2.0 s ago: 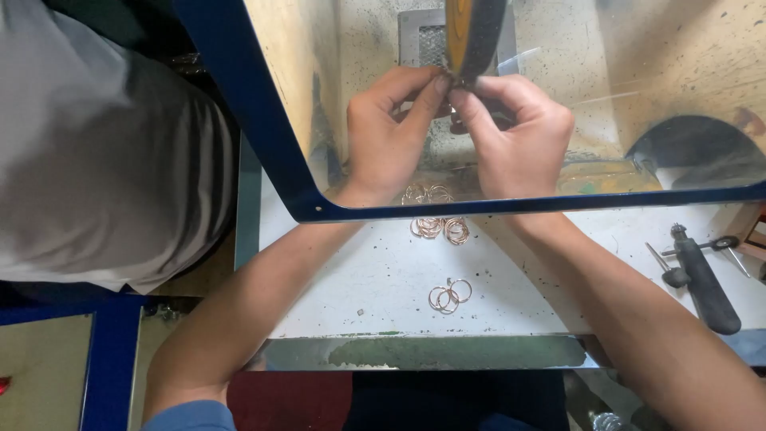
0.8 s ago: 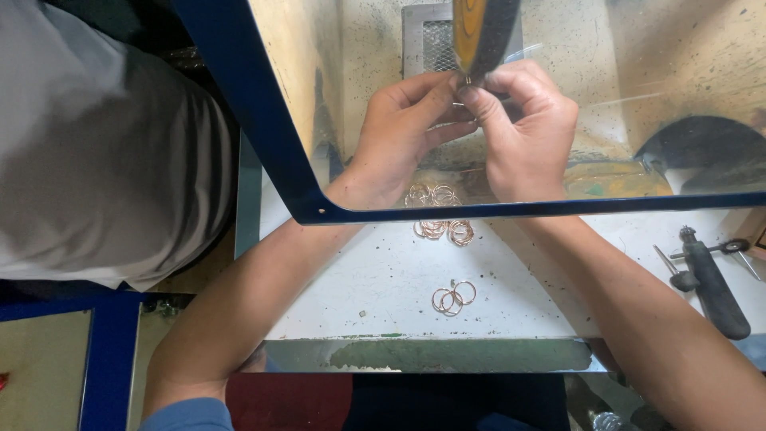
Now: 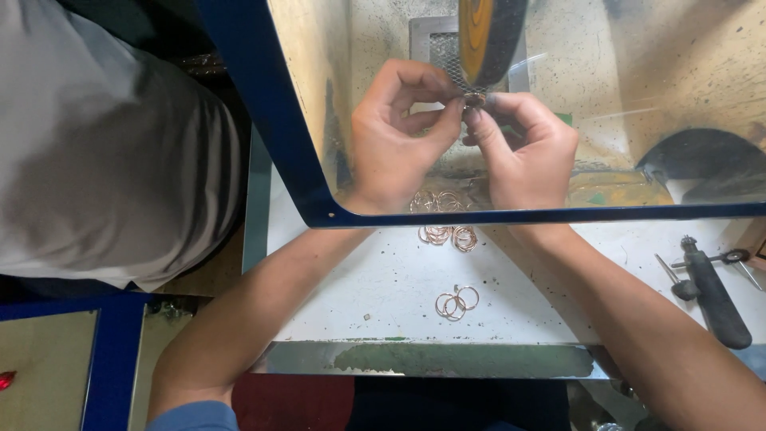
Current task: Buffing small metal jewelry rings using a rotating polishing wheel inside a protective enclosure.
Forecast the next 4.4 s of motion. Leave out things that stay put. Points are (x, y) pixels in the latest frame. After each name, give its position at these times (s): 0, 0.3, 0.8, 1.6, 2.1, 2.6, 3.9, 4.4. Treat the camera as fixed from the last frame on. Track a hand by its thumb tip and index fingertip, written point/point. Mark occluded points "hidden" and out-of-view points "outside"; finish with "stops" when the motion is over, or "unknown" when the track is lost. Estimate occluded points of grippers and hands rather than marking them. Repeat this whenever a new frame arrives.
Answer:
small rose-gold ring: (473, 101) (472, 93) (460, 89) (469, 90) (467, 97) (471, 90) (478, 107) (477, 96)
left hand: (461, 106)/(441, 94) (460, 97)/(445, 79) (452, 96)/(436, 79) (459, 91)/(433, 66) (461, 99)/(437, 75) (466, 94)/(443, 74) (470, 103)/(425, 85) (472, 95)/(448, 73)
right hand: (471, 108)/(474, 108) (474, 97)/(474, 99) (463, 94)/(466, 98) (464, 102)/(458, 107) (471, 108)/(472, 105) (467, 100)/(468, 96) (466, 118)/(474, 116) (473, 103)/(477, 99)

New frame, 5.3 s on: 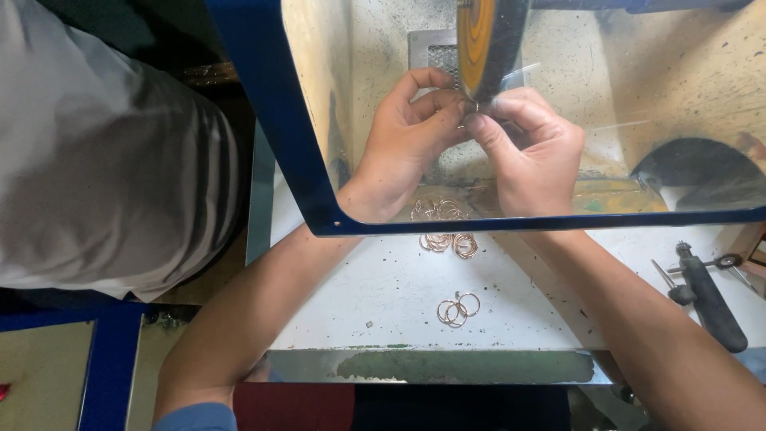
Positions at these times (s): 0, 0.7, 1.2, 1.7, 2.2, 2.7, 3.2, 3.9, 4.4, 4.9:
small rose-gold ring: (472, 107) (472, 109) (471, 107) (461, 136) (456, 277) (460, 303) (445, 309) stops
small rose-gold ring: hidden hidden hidden hidden hidden hidden hidden hidden (469, 194) (467, 120)
left hand: (466, 105)/(455, 84) (461, 104)/(455, 85) (463, 104)/(451, 91) (440, 102)/(433, 90) (426, 103)/(428, 87) (426, 105)/(431, 89) (424, 108)/(430, 93) (427, 108)/(431, 95) (429, 109)/(436, 97) (467, 131)/(464, 109)
right hand: (470, 115)/(474, 111) (466, 115)/(472, 111) (466, 114)/(473, 113) (460, 147)/(466, 141) (462, 270)/(451, 274) (498, 280)/(481, 300) (484, 225)/(528, 241) (486, 221)/(505, 230) (493, 207)/(486, 215) (470, 127)/(470, 124)

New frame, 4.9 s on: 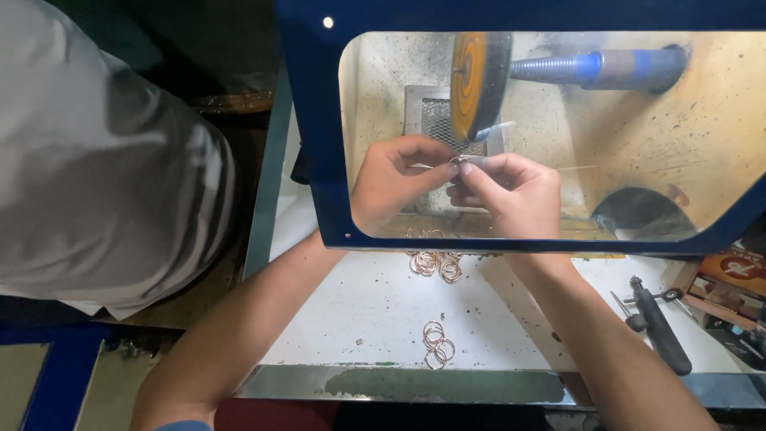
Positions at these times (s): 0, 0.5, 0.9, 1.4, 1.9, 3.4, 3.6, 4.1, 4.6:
small rose-gold ring: (458, 162) (459, 153) (450, 151) (462, 149) (456, 145) (457, 149) (457, 147) (452, 146) (453, 157)
left hand: (458, 170)/(456, 152) (458, 146)/(443, 139) (447, 144)/(433, 140) (457, 146)/(445, 137) (456, 143)/(443, 137) (452, 147)/(458, 147) (454, 148)/(460, 148) (453, 145)/(458, 145) (454, 169)/(455, 147)
right hand: (461, 167)/(460, 165) (466, 149)/(464, 150) (456, 149)/(458, 152) (450, 157)/(460, 154) (444, 151)/(457, 146) (457, 152)/(462, 161) (455, 151)/(460, 160) (445, 148)/(454, 160) (445, 164)/(455, 169)

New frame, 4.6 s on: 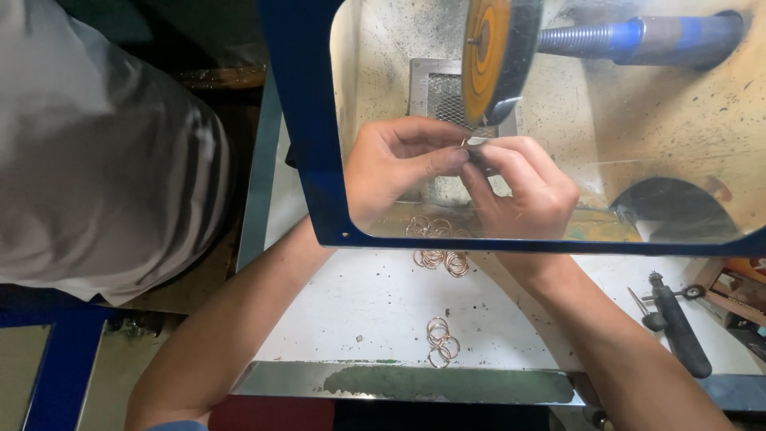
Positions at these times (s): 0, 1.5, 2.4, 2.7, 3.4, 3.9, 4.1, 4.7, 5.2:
left hand: (467, 156)/(469, 131) (470, 140)/(467, 119) (468, 140)/(469, 118) (465, 143)/(470, 131) (472, 133)/(460, 122) (469, 127)/(456, 124) (472, 129)/(456, 127) (472, 166)/(462, 138) (469, 157)/(469, 140)
right hand: (457, 151)/(468, 156) (471, 134)/(463, 137) (472, 140)/(461, 143) (467, 148)/(469, 140) (466, 148)/(473, 141) (467, 140)/(470, 138) (472, 143)/(476, 141) (458, 157)/(466, 152) (474, 152)/(478, 148)

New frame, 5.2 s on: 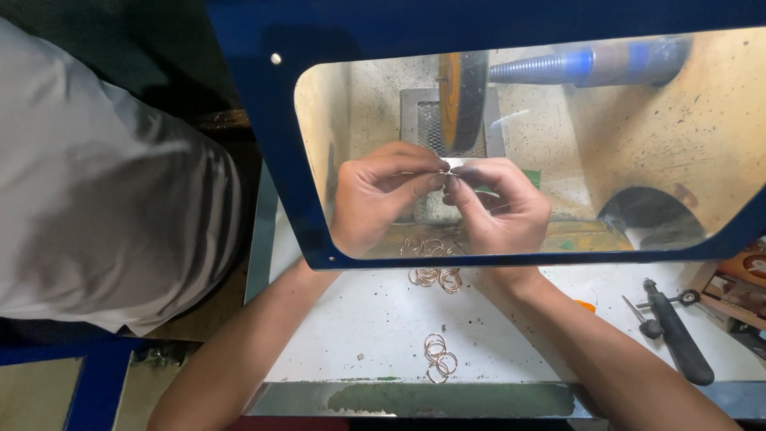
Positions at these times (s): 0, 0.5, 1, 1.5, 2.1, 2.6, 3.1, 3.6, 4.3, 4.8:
small rose-gold ring: (448, 174) (451, 160) (441, 154) (447, 163) (452, 163) (445, 163) (438, 161) (452, 163) (455, 160) (451, 156)
left hand: (445, 180)/(443, 166) (444, 163)/(445, 151) (436, 158)/(437, 148) (440, 171)/(430, 138) (447, 164)/(424, 125) (441, 164)/(420, 124) (431, 161)/(408, 122) (448, 160)/(424, 125) stops
right hand: (452, 175)/(456, 171) (451, 162)/(455, 157) (440, 157)/(450, 154) (458, 163)/(464, 162) (455, 164)/(456, 158) (451, 157)/(451, 153) (440, 158)/(442, 157) (445, 173)/(450, 162) (453, 171)/(453, 165) (444, 161)/(447, 158)

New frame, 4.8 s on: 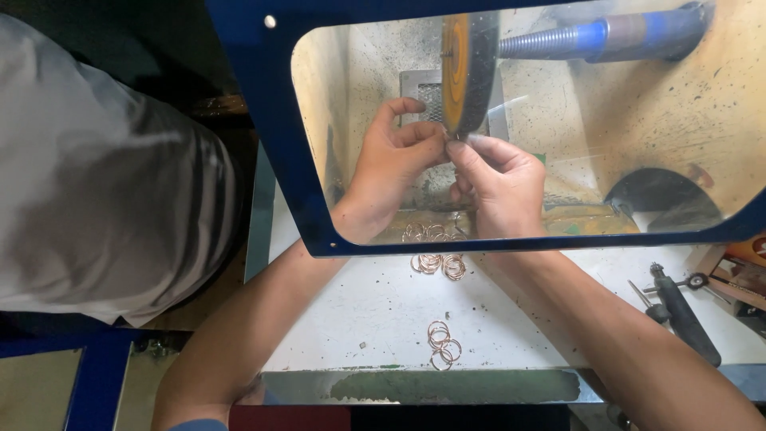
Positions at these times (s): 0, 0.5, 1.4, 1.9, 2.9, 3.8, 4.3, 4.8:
left hand: (450, 141)/(426, 104) (449, 146)/(424, 113) (443, 142)/(426, 113) (448, 149)/(443, 129) (447, 138)/(452, 142) (449, 147)/(442, 133) stops
right hand: (447, 144)/(450, 140) (445, 163)/(452, 152) (441, 146)/(443, 140) (446, 165)/(448, 158) (454, 155)/(452, 148) (445, 167)/(445, 165) (452, 155)/(451, 152) (443, 137)/(442, 138)

